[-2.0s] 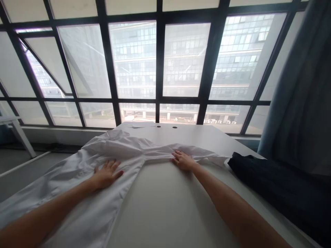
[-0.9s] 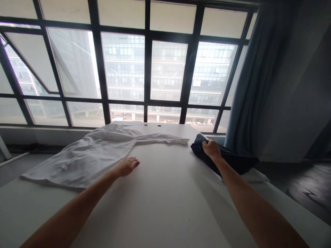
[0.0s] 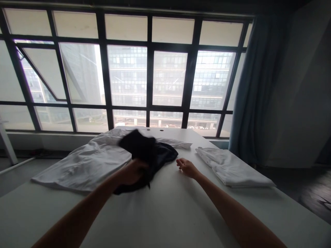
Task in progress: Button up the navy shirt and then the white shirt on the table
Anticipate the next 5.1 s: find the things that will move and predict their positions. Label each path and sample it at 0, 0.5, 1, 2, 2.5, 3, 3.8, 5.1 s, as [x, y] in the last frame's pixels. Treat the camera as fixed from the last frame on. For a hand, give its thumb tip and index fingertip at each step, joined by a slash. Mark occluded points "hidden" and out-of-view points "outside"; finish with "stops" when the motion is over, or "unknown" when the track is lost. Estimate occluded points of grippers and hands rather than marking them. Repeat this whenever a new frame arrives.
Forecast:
navy short-sleeved shirt: [145, 160] [156, 198] [170, 203] [163, 200] [161, 200] [160, 196] [157, 192] [156, 191]
left hand: [140, 171]/[145, 169] [142, 172]/[139, 174] [139, 185]/[140, 179] [121, 157]/[122, 156] [133, 198]/[140, 193] [120, 172]/[122, 172] [148, 154]/[145, 160] [145, 147]/[144, 150]
right hand: [175, 162]/[175, 164] [157, 177]/[157, 166] unknown

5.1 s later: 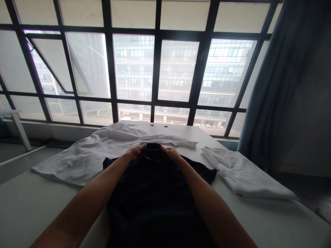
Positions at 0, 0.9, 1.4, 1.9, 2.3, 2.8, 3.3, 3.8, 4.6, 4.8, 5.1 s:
navy short-sleeved shirt: [155, 193] [156, 194] [154, 196] [153, 198] [154, 199] [155, 199] [154, 203] [156, 207] stops
left hand: [146, 145]/[145, 147] [149, 146]/[148, 142] [149, 163]/[150, 164] [152, 164]/[151, 165] [153, 165]/[153, 166] [149, 159]/[150, 161] [151, 162]/[150, 162] [153, 171]/[154, 175] [154, 169]/[153, 174] stops
right hand: [160, 147]/[164, 154] [161, 146]/[158, 150] [149, 167]/[155, 167] [153, 164]/[155, 166] [156, 164]/[158, 166] [160, 159]/[161, 164] [153, 175]/[156, 178] [156, 173]/[158, 176] [157, 173]/[160, 178] [157, 173]/[158, 178] [155, 173]/[156, 176]

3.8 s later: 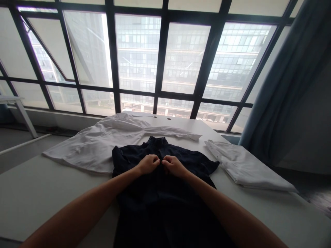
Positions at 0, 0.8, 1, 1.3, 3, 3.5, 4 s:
navy short-sleeved shirt: [161, 192] [160, 190] [161, 191] [161, 191] [162, 189] [152, 182] [117, 134]
left hand: [159, 160]/[160, 164] [160, 158]/[159, 162] [159, 157]/[159, 162] [160, 157]/[159, 162] [140, 153]/[136, 149] unknown
right hand: [162, 162]/[164, 165] [163, 161]/[166, 166] [162, 161]/[164, 166] [161, 161]/[162, 165] [184, 154]/[187, 152] [192, 153]/[192, 154] [161, 104]/[163, 102]

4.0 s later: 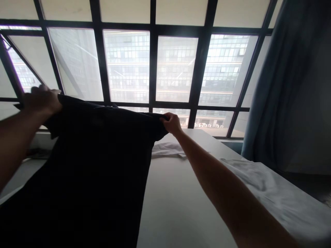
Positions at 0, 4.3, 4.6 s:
navy short-sleeved shirt: [96, 176] outside outside
white long-sleeved shirt: [269, 192] [269, 192] [175, 227]
left hand: [84, 104]/[81, 108] [149, 225]/[152, 217] [166, 240]/[168, 223]
right hand: [158, 122]/[160, 119] outside outside/[169, 223]

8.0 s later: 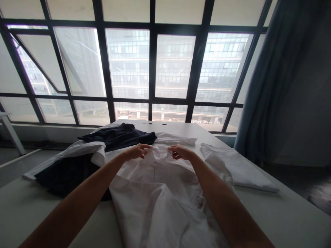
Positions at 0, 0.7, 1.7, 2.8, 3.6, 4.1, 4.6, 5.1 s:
white long-sleeved shirt: [158, 193] [162, 190] [163, 203] [168, 201] [164, 198] stops
right hand: [167, 150]/[169, 153] [174, 141]/[174, 138] [157, 172]/[161, 176] [169, 172]/[169, 176] [159, 163]/[160, 165] [158, 166]/[156, 165] [159, 166]/[159, 166] [156, 166]/[156, 168]

